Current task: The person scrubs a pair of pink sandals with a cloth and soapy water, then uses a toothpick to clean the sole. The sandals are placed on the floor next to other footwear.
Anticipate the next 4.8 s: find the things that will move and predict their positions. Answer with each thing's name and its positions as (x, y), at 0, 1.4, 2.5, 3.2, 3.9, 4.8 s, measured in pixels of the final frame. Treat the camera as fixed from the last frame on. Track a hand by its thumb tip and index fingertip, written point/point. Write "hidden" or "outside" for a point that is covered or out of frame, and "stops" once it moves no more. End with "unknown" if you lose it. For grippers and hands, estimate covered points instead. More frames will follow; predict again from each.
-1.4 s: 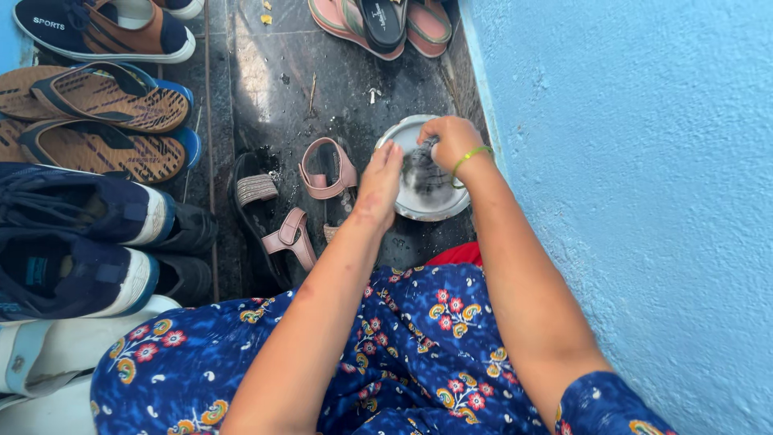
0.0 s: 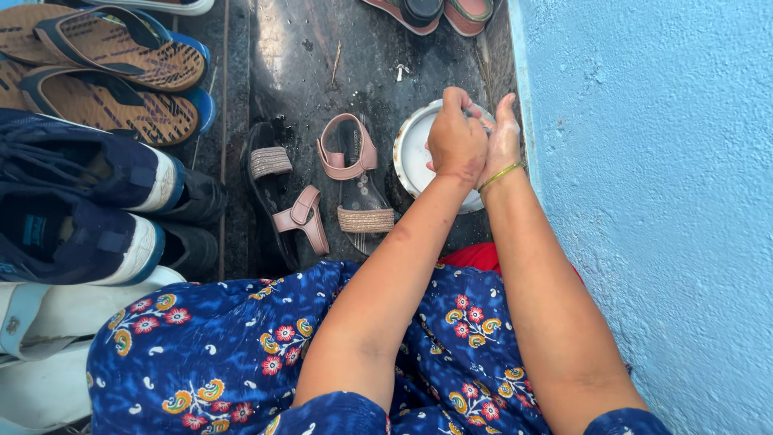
grey checked cloth: (473, 117) hidden (393, 179) (390, 237) stops
pink strap sandal with black sole: (285, 196) (285, 196) (306, 203) (308, 191) (306, 188) (313, 194)
thin wooden toothpick: (336, 63) (336, 63) (336, 63) (336, 63) hidden (368, 159)
left hand: (469, 121)/(466, 104) (472, 104)/(477, 100) (279, 146)/(271, 146) (283, 172)/(310, 171) (293, 161)/(322, 165) (326, 170)/(340, 165)
right hand: (511, 102)/(461, 116) (463, 111)/(450, 111) (386, 177)/(393, 169) (374, 119)/(369, 116) (351, 44)/(350, 31) (393, 153)/(379, 153)

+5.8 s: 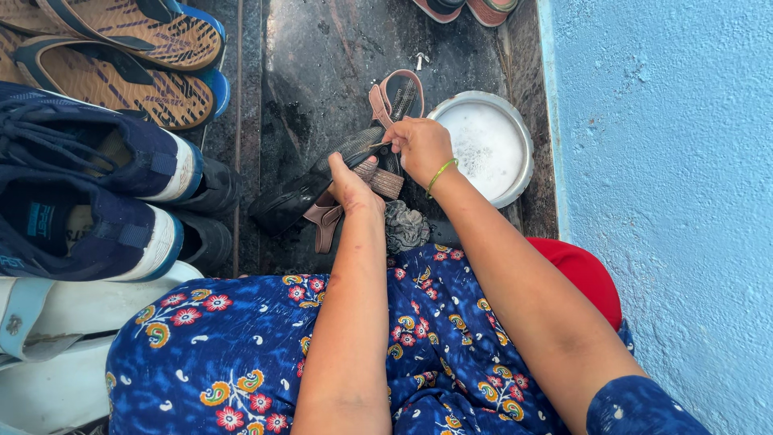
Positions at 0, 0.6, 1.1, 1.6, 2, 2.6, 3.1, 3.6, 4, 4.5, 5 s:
right hand: (401, 139)/(389, 141) (399, 138)/(386, 139) (393, 139)/(392, 140) (390, 140)/(390, 142) (386, 141)/(386, 145) (384, 145)/(383, 146) (382, 143)/(380, 148) (374, 146)/(370, 148) (388, 148)/(387, 148) (382, 150)/(383, 148) (390, 149)/(390, 149)

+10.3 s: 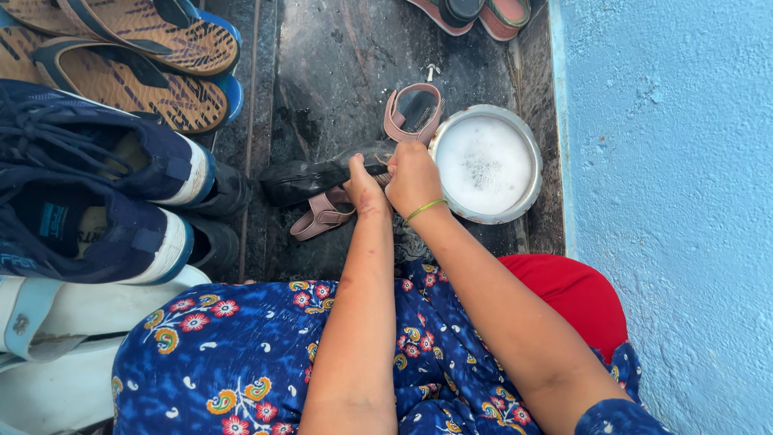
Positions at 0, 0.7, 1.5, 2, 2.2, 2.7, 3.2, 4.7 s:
pink strap sandal with black sole: (329, 181) (327, 179) (328, 179) (328, 178) (328, 178) (335, 178) (332, 182) (378, 183)
thin wooden toothpick: (385, 166) (388, 170) (387, 165) (394, 158) (398, 155) (406, 148) (391, 170) hidden
left hand: (357, 155)/(375, 161) (356, 153)/(374, 160) (360, 152)/(379, 165) (358, 152)/(376, 161) (357, 152)/(374, 160) (359, 157)/(377, 161) (358, 158)/(376, 161) (340, 131)/(346, 130)
right hand: (396, 168)/(397, 164) (399, 172)/(399, 170) (397, 170)/(396, 165) (395, 168)/(393, 161) (395, 166)/(392, 159) (417, 142)/(416, 136) (395, 160)/(398, 159) unknown

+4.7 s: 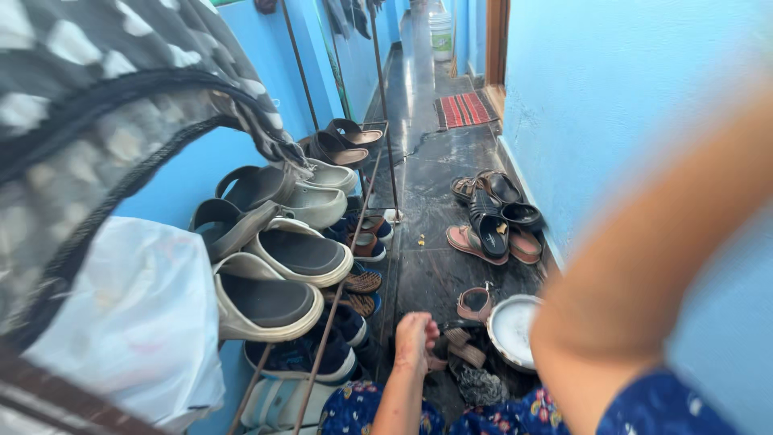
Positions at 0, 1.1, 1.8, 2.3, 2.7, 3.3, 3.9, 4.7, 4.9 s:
grey checked cloth: (481, 385) (481, 385) (485, 381) (466, 327) (477, 345) (466, 334) (490, 336) (484, 321) (485, 315)
pink strap sandal with black sole: (452, 344) (452, 344) (428, 354) (430, 350) (429, 350) (427, 349) (446, 341) (429, 351) (430, 348)
left hand: (426, 316)/(429, 315) (410, 304)/(411, 302) (443, 329)/(450, 339) (452, 332)/(458, 348) (452, 335)/(458, 348) (447, 333)/(457, 344) (429, 328)/(426, 321) (412, 338)/(409, 344) (417, 331)/(414, 346)
right hand: (578, 45)/(575, 39) (503, 337)/(499, 334) (498, 371)/(497, 362) (474, 337)/(469, 327) (481, 336)/(476, 331) (476, 342)/(470, 334) (500, 320)/(500, 311) (507, 296)/(501, 292) (512, 287)/(506, 288)

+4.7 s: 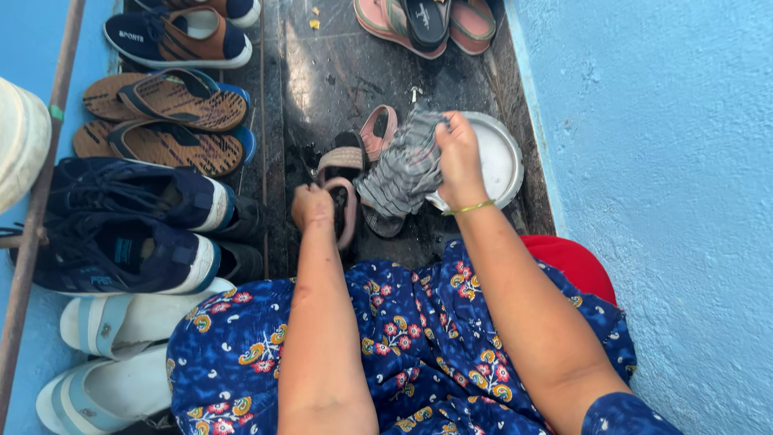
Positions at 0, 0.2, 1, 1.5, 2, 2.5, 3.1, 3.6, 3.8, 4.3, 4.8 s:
grey checked cloth: (402, 167) (405, 161) (342, 224) (370, 238) (462, 165) (454, 164) (475, 146) (483, 151) (494, 143) hidden hidden
left hand: (314, 184)/(313, 189) (320, 175)/(319, 191) (317, 188)/(301, 188) (334, 203)/(297, 187) (349, 165)/(336, 151) (403, 165)/(403, 157) (451, 139)/(464, 137) (474, 133)/(479, 128) (480, 133)/(489, 129) (491, 124)/(495, 127) (490, 119)/(493, 122)
right hand: (437, 125)/(429, 120) (445, 112)/(437, 114) (350, 243)/(350, 211) (387, 236)/(366, 221) (473, 169)/(463, 148) (464, 166)/(459, 160) (496, 129)/(495, 125) (502, 125)/(478, 132) (515, 116)/(468, 128) (478, 135)/(470, 136) (480, 128)/(464, 133)

